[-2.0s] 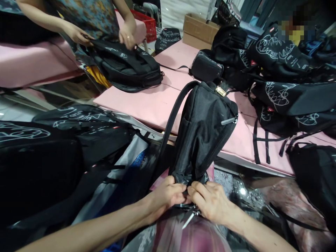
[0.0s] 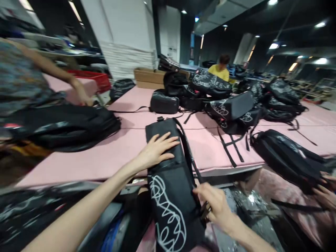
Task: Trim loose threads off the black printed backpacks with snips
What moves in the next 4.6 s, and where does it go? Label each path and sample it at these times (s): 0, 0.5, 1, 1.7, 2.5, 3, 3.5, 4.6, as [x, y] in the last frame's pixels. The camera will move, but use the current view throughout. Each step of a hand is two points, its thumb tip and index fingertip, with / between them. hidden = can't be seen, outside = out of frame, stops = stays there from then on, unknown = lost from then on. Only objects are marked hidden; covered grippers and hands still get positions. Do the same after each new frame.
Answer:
black backpack with white print: [172, 185] [170, 189] [171, 189] [177, 184] [178, 175] [175, 185] [179, 141] [169, 133]
small metal thread snips: [206, 209] [182, 186] [178, 201] [202, 216] [199, 212] [188, 200] [198, 177] [200, 109]
left hand: [173, 155]/[178, 143] [171, 170]/[182, 152] [177, 174]/[188, 157] [177, 214]/[173, 216] [176, 208]/[177, 209] [164, 155]/[161, 160] [165, 149]/[169, 151] [164, 146]/[163, 138]
right hand: [205, 201]/[192, 193] [188, 183]/[171, 182] [187, 200]/[174, 201] [206, 208]/[193, 209] [193, 203]/[190, 202] [191, 193]/[185, 197] [195, 174]/[193, 179] [193, 106]/[189, 105]

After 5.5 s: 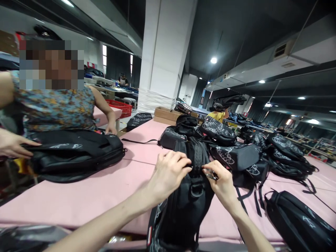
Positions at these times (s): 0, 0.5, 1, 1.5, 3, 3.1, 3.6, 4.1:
small metal thread snips: [212, 174] [202, 170] [212, 172] [218, 147] [220, 150] [211, 146] [186, 141] [189, 141]
left hand: [185, 165]/[187, 166] [195, 158]/[199, 157] [197, 157]/[185, 165] [193, 159]/[183, 161] [202, 190]/[195, 167] [203, 193]/[198, 166] [202, 213]/[185, 191] [193, 169]/[195, 161]
right hand: [206, 170]/[201, 169] [207, 171]/[200, 169] [208, 172]/[208, 175] [211, 147]/[211, 149] [208, 152]/[207, 158] [203, 150]/[199, 146] [182, 144]/[188, 151] [185, 143]/[191, 149]

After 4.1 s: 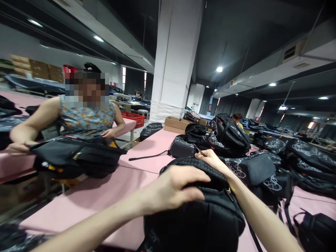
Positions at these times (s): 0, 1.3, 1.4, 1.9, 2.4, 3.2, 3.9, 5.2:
black backpack with white print: [194, 210] [196, 207] [194, 204] [192, 204] [196, 218] [196, 206] [196, 203] [208, 217]
small metal thread snips: [199, 152] [253, 174] [248, 192] [230, 189] [240, 214] [226, 184] [211, 176] [283, 237]
left hand: [205, 186]/[208, 175] [212, 170]/[196, 172] [213, 169]/[196, 170] [178, 161]/[177, 171] [193, 211]/[182, 222] [190, 169]/[191, 173] [193, 164]/[192, 169] [194, 204]/[187, 214]
right hand: [195, 154]/[201, 161] [240, 167]/[234, 171] [237, 186]/[233, 192] [217, 190]/[214, 185] [226, 215]/[230, 221] [225, 190]/[231, 172] [212, 174]/[210, 172] [252, 224]/[241, 207]

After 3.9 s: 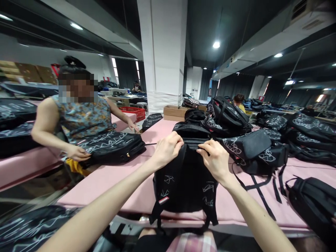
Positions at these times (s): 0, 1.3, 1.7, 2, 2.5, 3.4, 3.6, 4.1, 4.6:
black backpack with white print: [186, 172] [189, 177] [184, 229] [184, 223] [182, 219] [181, 220] [181, 221] [179, 222] [177, 220]
small metal thread snips: [198, 150] [250, 186] [215, 169] [210, 211] [204, 202] [187, 211] [185, 211] [181, 197] [176, 195]
left hand: [182, 141]/[182, 146] [171, 166]/[170, 176] [180, 160]/[188, 169] [173, 204]/[181, 212] [175, 214]/[177, 214] [176, 214]/[178, 208] [177, 214]/[178, 209] [161, 210]/[164, 217] [161, 207]/[160, 216]
right hand: [199, 148]/[199, 147] [226, 180]/[221, 170] [207, 170]/[207, 173] [203, 209]/[201, 212] [202, 206]/[204, 199] [187, 212]/[187, 209] [184, 211]/[184, 208] [180, 199]/[178, 196] [176, 199]/[172, 196]

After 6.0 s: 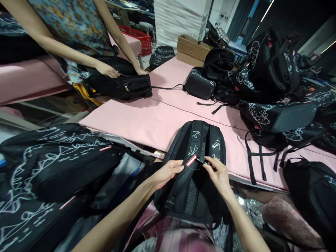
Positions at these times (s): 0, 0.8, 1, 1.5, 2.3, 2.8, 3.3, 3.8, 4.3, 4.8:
small metal thread snips: [202, 162] [199, 171] [199, 171] [200, 171] [199, 155] [198, 153] stops
left hand: [188, 168]/[193, 166] [192, 169]/[198, 165] [193, 169]/[199, 164] [194, 170]/[200, 165] [185, 176]/[191, 164] stops
right hand: [205, 163]/[204, 157] [203, 176]/[201, 171] [204, 176]/[201, 169] [203, 174]/[200, 168] [201, 156]/[198, 153] [199, 155]/[197, 152] [199, 155]/[197, 151] [199, 155]/[196, 151] [198, 156]/[195, 152] [198, 156]/[194, 153]

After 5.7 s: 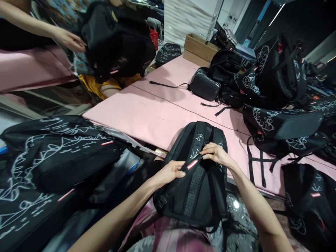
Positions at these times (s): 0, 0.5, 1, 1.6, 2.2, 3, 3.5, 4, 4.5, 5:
small metal thread snips: [200, 156] [199, 158] [198, 160] [199, 159] [197, 161] [218, 162] [179, 152] [181, 160] [184, 163] [184, 161]
left hand: [187, 178]/[195, 167] [189, 178]/[195, 168] [187, 179]/[195, 170] [187, 179]/[196, 170] [187, 179]/[195, 171] [178, 174]/[180, 180] [173, 158]/[174, 160] [173, 159]/[173, 161] [174, 158]/[170, 164] [179, 155]/[180, 157]
right hand: [201, 159]/[197, 155] [202, 159]/[198, 156] [200, 162]/[196, 158] [200, 162]/[197, 158] [198, 164]/[195, 160] [213, 163]/[212, 159] [181, 156]/[180, 151] [184, 162]/[184, 161] [186, 163]/[185, 162] [187, 164]/[186, 163]

